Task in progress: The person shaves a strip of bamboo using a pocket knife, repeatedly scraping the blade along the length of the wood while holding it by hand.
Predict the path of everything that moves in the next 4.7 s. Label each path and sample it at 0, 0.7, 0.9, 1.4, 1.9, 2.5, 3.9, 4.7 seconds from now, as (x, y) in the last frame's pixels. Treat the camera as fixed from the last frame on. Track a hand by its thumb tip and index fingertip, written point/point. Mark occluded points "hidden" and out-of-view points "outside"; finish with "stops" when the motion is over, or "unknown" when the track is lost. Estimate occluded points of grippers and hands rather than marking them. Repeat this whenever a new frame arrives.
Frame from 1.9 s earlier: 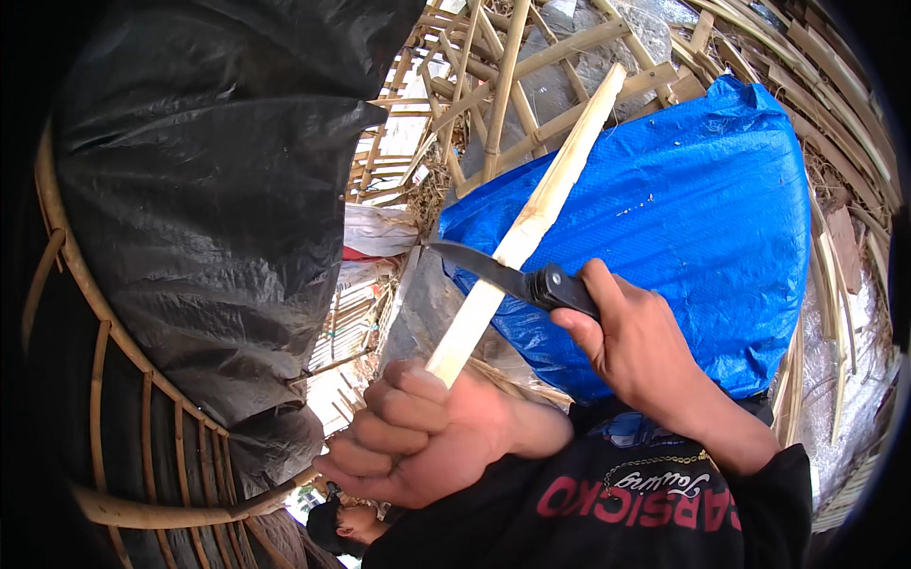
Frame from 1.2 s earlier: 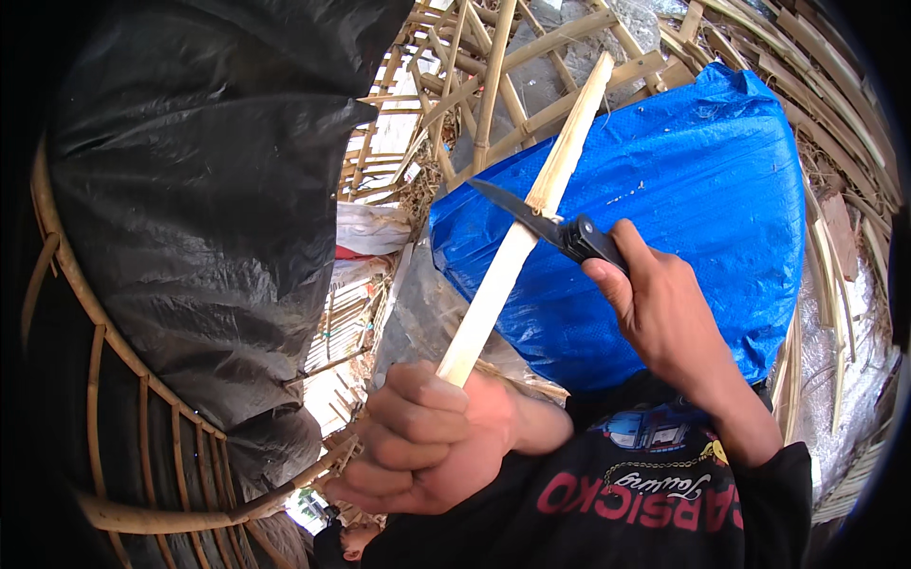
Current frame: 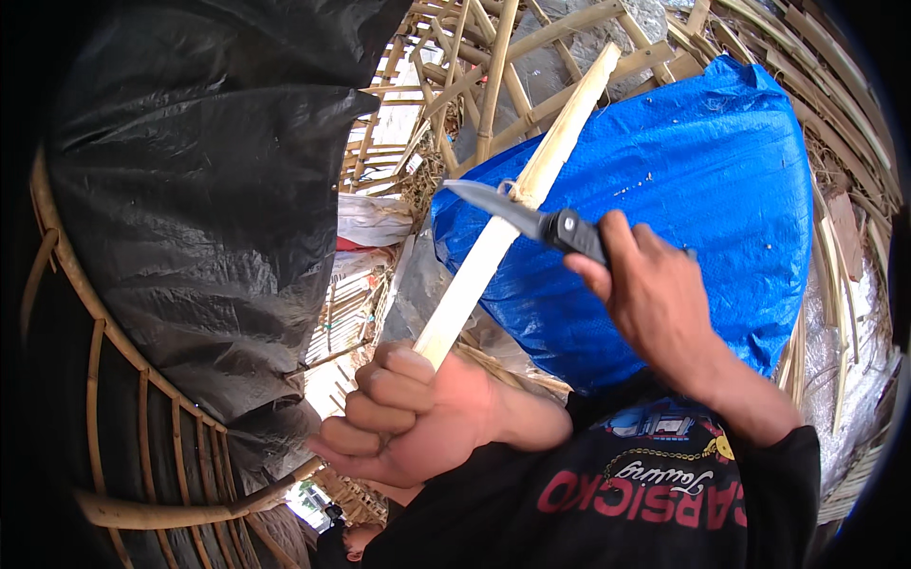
pale bamboo strip: (497, 242) (334, 195) (333, 258) (425, 199) (435, 218) (421, 222) (403, 207) (390, 186)
black pocket knife: (552, 229) (544, 135) (542, 143) (544, 156) (528, 168) (533, 172) (537, 149) (632, 88)
left hand: (317, 434)/(380, 442) (105, 349)/(226, 346) (111, 384)/(251, 380) (194, 350)/(280, 353) (238, 373)/(315, 377) (229, 361)/(303, 363) (178, 338)/(260, 352) (123, 333)/(223, 356)
right hand: (571, 255)/(617, 240) (558, 139)/(561, 205) (540, 163)/(564, 197) (529, 175)/(569, 191) (513, 205)/(560, 211) (520, 188)/(567, 194) (528, 174)/(578, 174) (638, 87)/(656, 153)

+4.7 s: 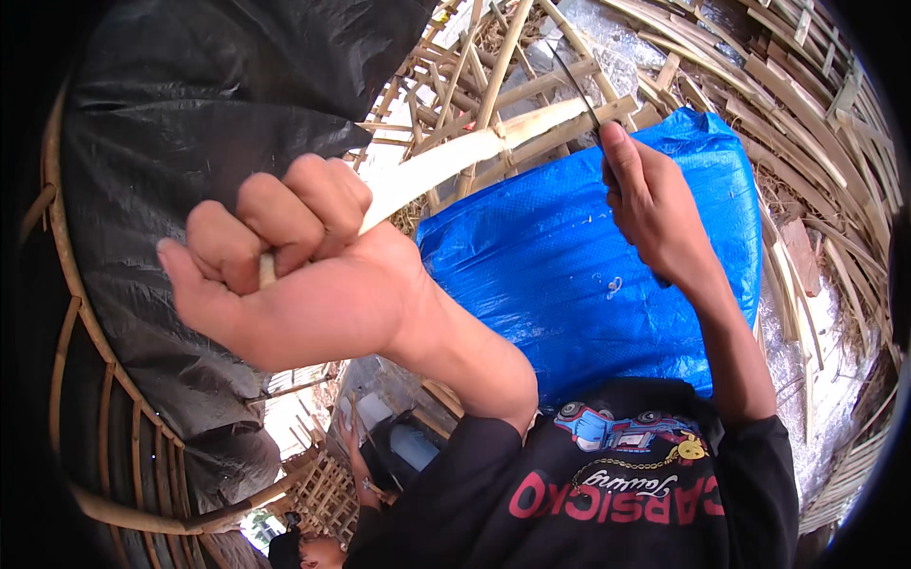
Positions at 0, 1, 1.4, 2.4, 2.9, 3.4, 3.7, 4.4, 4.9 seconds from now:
pale bamboo strip: (434, 166) (426, 177) (409, 190) (435, 171) (457, 180) (456, 191) (445, 199) (456, 222) (459, 208)
black pocket knife: (601, 131) (524, 168) (489, 193) (535, 165) (579, 129) (528, 196) (518, 192) (525, 221) (538, 189)
left hand: (178, 231)/(263, 280) (192, 240)/(258, 282) (190, 235)/(260, 272) (193, 255)/(275, 282) (193, 292)/(271, 333) (207, 321)/(286, 354) (221, 314)/(286, 347) (246, 365)/(319, 382) (237, 370)/(303, 392)
right hand: (604, 129)/(618, 184) (509, 174)/(550, 196) (487, 210)/(535, 225) (534, 175)/(570, 196) (570, 145)/(620, 144) (520, 205)/(557, 227) (510, 204)/(554, 217) (522, 225)/(554, 247) (542, 192)/(576, 219)

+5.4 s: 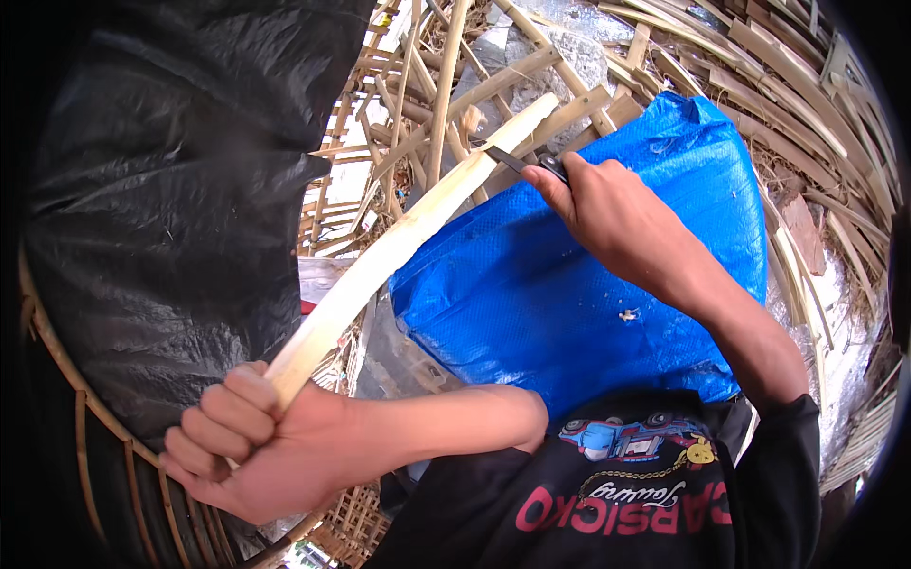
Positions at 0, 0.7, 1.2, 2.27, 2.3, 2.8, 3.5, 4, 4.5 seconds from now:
pale bamboo strip: (399, 245) (365, 206) (372, 203) (408, 240) (409, 248) (403, 206) (562, 159) outside (260, 5)
black pocket knife: (534, 166) (517, 138) (539, 117) (564, 118) (565, 117) (590, 103) (780, 146) hidden outside
left hand: (171, 444)/(233, 470) (108, 384)/(144, 428) (123, 362)/(150, 392) (219, 402)/(237, 416) (220, 413)/(239, 425) (254, 401)/(271, 406) (222, 322)/(225, 314) (273, 78)/(349, 27) outside
right hand: (537, 177)/(583, 197) (537, 152)/(542, 135) (543, 131)/(554, 126) (554, 123)/(597, 156) (557, 120)/(600, 153) (574, 83)/(617, 135) (740, 116)/(717, 174) unknown

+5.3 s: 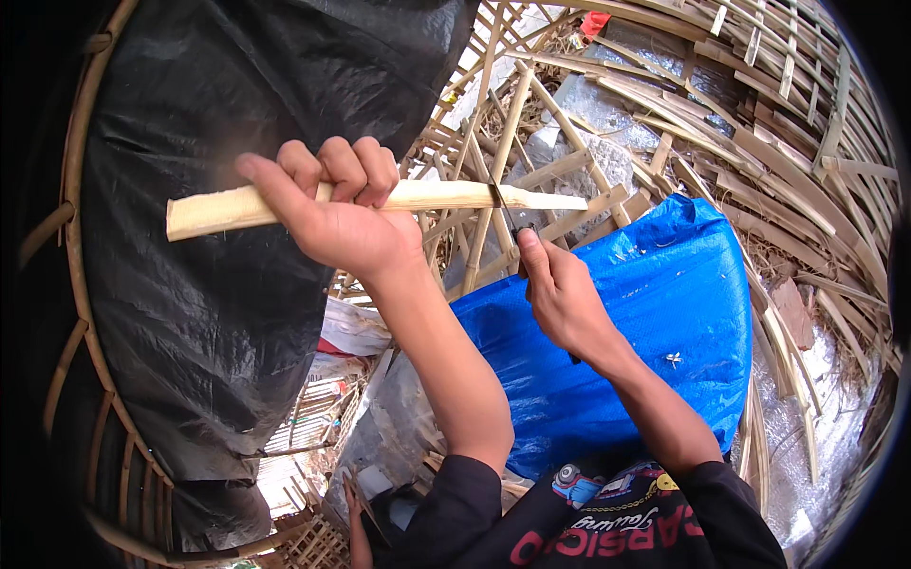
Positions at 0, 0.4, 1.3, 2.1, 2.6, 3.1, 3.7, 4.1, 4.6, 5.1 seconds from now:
pale bamboo strip: (413, 195) (401, 219) (429, 210) (438, 235) (435, 240) (357, 256) (371, 286) (393, 285) (393, 293) (391, 314)
black pocket knife: (518, 235) (503, 239) (515, 228) (517, 248) (506, 246) (527, 238) (501, 274) (390, 327) (382, 342) (391, 350)
left hand: (239, 157)/(313, 198) (231, 199)/(306, 231) (268, 212)/(335, 229) (271, 279)/(344, 270) (266, 301)/(349, 275) (263, 288)/(302, 247) (271, 330)/(300, 287) (295, 330)/(330, 302) (298, 329)/(346, 311) (308, 348)/(350, 327)
right hand: (523, 235)/(529, 280) (511, 241)/(532, 279) (520, 227)/(544, 264) (523, 249)/(547, 282) (510, 255)/(537, 287) (529, 241)/(554, 285) (502, 278)/(530, 316) (402, 345)/(451, 364) (392, 362)/(441, 381) (406, 379)/(457, 391)

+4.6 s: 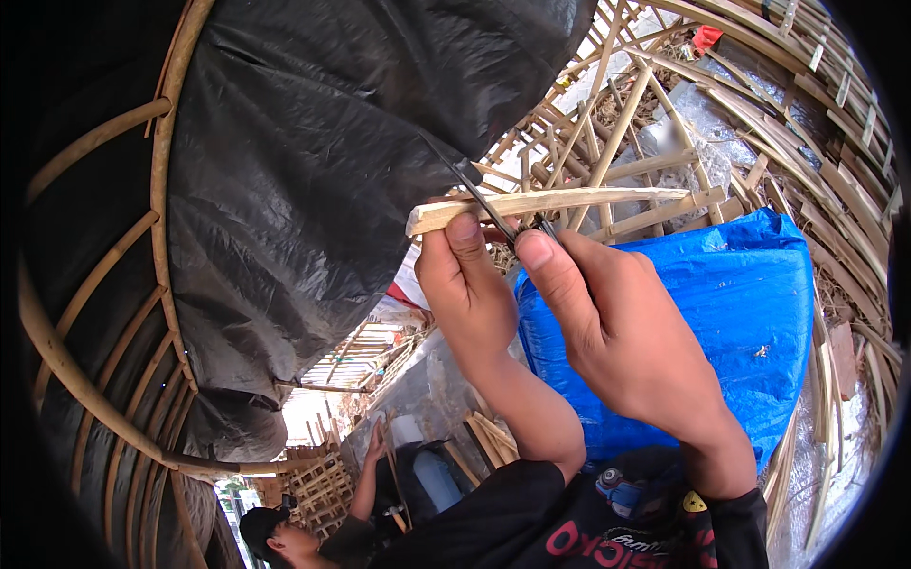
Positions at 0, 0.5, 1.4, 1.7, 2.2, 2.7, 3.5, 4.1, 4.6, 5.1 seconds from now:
pale bamboo strip: (534, 201) (533, 213) (567, 203) (555, 205) (552, 193) (540, 201) (547, 198) (533, 228) (531, 239) (526, 257)
black pocket knife: (520, 235) (523, 247) (650, 215) (627, 223) (617, 201) (584, 215) (657, 199) (645, 214) stops
left hand: (440, 206)/(477, 215) (453, 218)/(481, 225) (441, 229)/(467, 209) (412, 234)/(435, 212) (396, 222)/(425, 207) (389, 216)/(421, 216) (378, 217)/(405, 216) (380, 255)/(398, 244) (371, 273)/(419, 274) (341, 328)/(396, 330)
right hand: (533, 248)/(558, 292) (536, 272)/(569, 305) (639, 227)/(652, 256) (638, 225)/(644, 253) (619, 216)/(635, 246) (594, 218)/(610, 256) (651, 198)/(666, 231) (644, 213)/(671, 253) (643, 212)/(673, 244) (641, 213)/(671, 245)

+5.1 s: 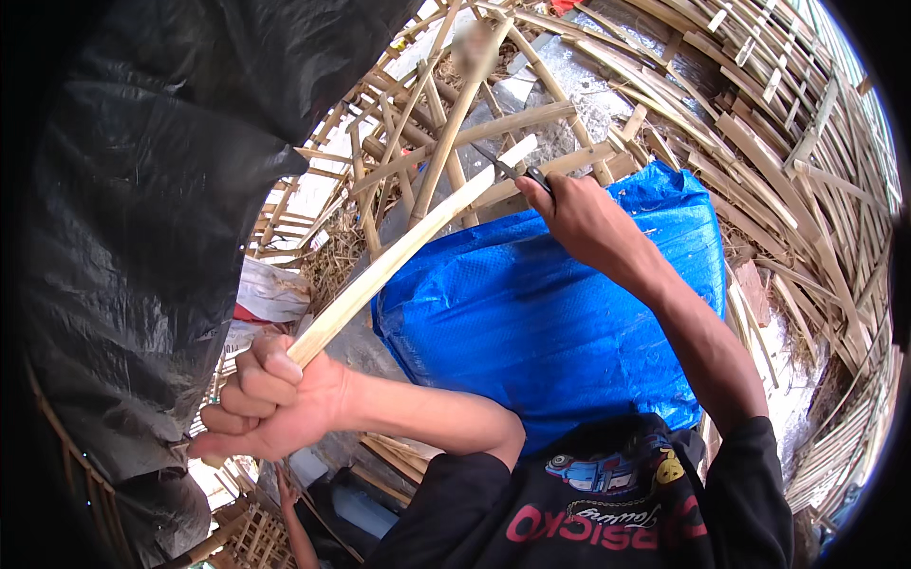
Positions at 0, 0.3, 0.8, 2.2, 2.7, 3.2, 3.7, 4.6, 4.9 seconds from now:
pale bamboo strip: (384, 267) (366, 242) (442, 197) (433, 207) (419, 219) (410, 231) (418, 231) (447, 199) (435, 205)
black pocket knife: (524, 175) (637, 108) (538, 193) (553, 199) (594, 202) (576, 161) (580, 171) (561, 172) (551, 168)
left hand: (187, 437)/(250, 416) (220, 531)/(258, 510) (252, 259)/(314, 268) (262, 244)/(327, 269) (268, 246)/(329, 264) (259, 264)/(326, 280) (263, 260)/(338, 279) (290, 224)/(349, 247) (275, 245)/(334, 261)
right hand: (523, 182)/(559, 214) (631, 105)/(650, 138) (542, 202)/(560, 233) (547, 247)/(551, 237) (591, 231)/(604, 209) (584, 204)/(603, 193) (589, 210)/(603, 202) (568, 214)/(580, 214) (558, 208)/(565, 202)

